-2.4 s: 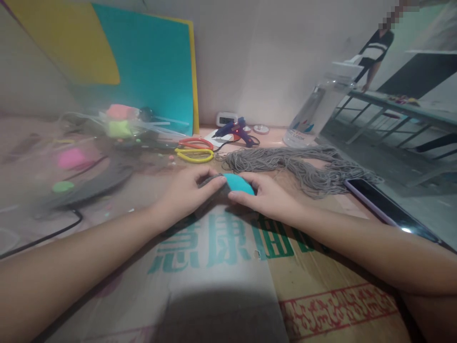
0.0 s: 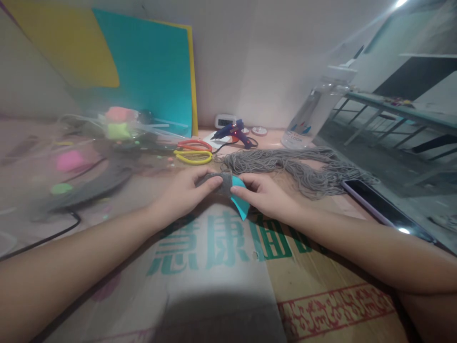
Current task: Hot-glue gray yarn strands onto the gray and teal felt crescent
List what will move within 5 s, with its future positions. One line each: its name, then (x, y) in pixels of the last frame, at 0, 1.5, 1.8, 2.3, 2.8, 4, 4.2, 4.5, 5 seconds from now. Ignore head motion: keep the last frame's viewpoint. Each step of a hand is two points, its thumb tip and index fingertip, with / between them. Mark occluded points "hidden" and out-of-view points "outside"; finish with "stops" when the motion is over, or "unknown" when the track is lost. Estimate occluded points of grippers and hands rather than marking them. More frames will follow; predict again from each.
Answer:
gray and teal felt crescent: (227, 185) (223, 182) (223, 182) (223, 182) (224, 183) (223, 187) (223, 187) (227, 179) (230, 172)
left hand: (222, 179)/(220, 185) (217, 172)/(206, 186) (217, 173)/(205, 187) (219, 173)/(207, 186) (219, 173)/(207, 186) (218, 174)/(207, 187) (219, 176)/(207, 188) (222, 175)/(217, 186) (222, 183)/(216, 190)
right hand: (230, 189)/(235, 196) (245, 173)/(244, 168) (248, 176)/(246, 170) (244, 173)/(243, 167) (244, 174)/(242, 167) (237, 179)/(232, 168) (234, 184)/(234, 186) (237, 176)/(242, 182) (240, 172)/(243, 181)

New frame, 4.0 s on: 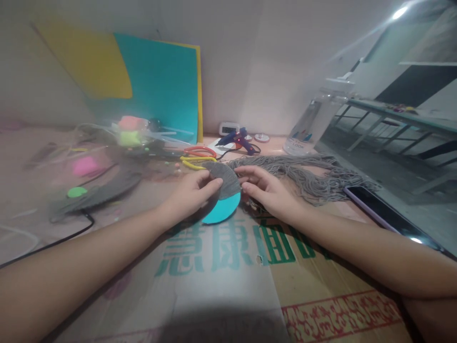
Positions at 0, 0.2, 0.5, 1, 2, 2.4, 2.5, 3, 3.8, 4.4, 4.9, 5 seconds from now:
gray and teal felt crescent: (228, 191) (228, 192) (232, 184) (234, 178) (231, 182) stops
left hand: (223, 180)/(213, 192) (224, 181)/(212, 193) (227, 180)/(221, 191) (227, 188)/(220, 195) (227, 183)/(221, 182) (226, 190)/(229, 187) (225, 190)/(228, 189) (209, 168)/(208, 174) (220, 174)/(219, 177) (226, 186)/(227, 186) (228, 187)/(225, 192) (228, 187)/(224, 194)
right hand: (241, 184)/(236, 174) (238, 190)/(238, 191) (241, 181)/(246, 188) (244, 177)/(247, 186) (240, 183)/(243, 190) (240, 182)/(245, 191) (239, 183)/(244, 192) (241, 180)/(247, 189) (242, 179)/(246, 187) (240, 183)/(240, 188) stops

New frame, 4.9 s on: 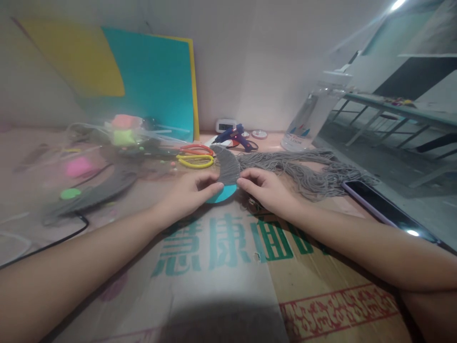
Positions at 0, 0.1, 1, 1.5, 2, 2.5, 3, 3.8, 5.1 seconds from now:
gray and teal felt crescent: (228, 177) (228, 178) (229, 180) (230, 180) (228, 183) (226, 187) (226, 184) stops

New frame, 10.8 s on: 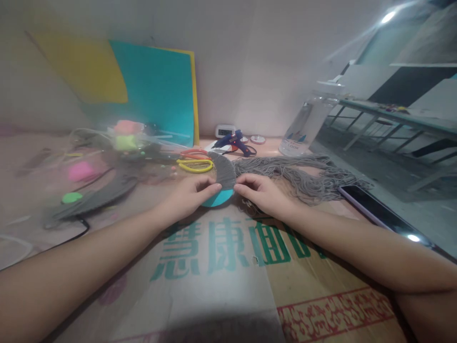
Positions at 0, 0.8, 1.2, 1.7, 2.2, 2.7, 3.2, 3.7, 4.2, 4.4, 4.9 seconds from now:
gray and teal felt crescent: (225, 182) (224, 183) (224, 183) (223, 181) (214, 195) (221, 173) (218, 176) (225, 179) (224, 180) (224, 179) (219, 177)
dark blue hot glue gun: (231, 140) (231, 140) (231, 140) (231, 140) (231, 140) (231, 140) (231, 140) (231, 140) (229, 140) (233, 135) (268, 139)
left hand: (221, 186)/(217, 195) (223, 188)/(215, 196) (223, 187)/(213, 197) (222, 187)/(218, 191) (223, 199)/(225, 190) (219, 186)/(219, 182) (216, 178)/(209, 193) (219, 184)/(211, 197) (219, 184)/(211, 199) (220, 183)/(211, 198) (215, 178)/(211, 191)
right hand: (233, 187)/(234, 191) (235, 184)/(235, 187) (237, 179)/(237, 186) (236, 183)/(233, 179) (238, 197)/(226, 191) (236, 193)/(230, 160) (260, 162)/(253, 146) (252, 159)/(249, 141) (231, 150)/(233, 145) (231, 146)/(234, 145) (256, 148)/(258, 156)

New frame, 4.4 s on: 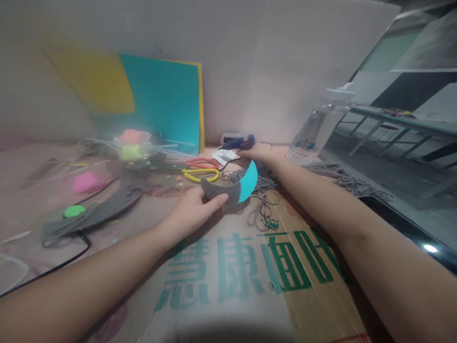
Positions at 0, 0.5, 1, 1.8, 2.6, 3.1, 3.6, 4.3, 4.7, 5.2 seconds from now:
gray and teal felt crescent: (233, 191) (227, 190) (223, 183) (224, 183) (224, 185) (224, 185) (224, 186) (226, 188) stops
dark blue hot glue gun: (240, 144) (284, 152) (280, 196) (275, 199) (273, 200) (273, 199) (273, 197) (274, 194) stops
left hand: (229, 196)/(219, 212) (224, 191)/(218, 205) (220, 187)/(215, 200) (220, 188)/(215, 201) (220, 189)/(216, 200) (220, 189)/(216, 201) (221, 189)/(215, 203) (222, 191)/(215, 206) stops
right hand: (237, 155)/(240, 154) (267, 159)/(268, 167) (264, 203)/(271, 203) (262, 203)/(274, 205) (260, 204)/(275, 206) (260, 204)/(275, 205) (261, 202)/(274, 204) (261, 199)/(274, 202) (261, 197)/(274, 200) (263, 196)/(273, 198)

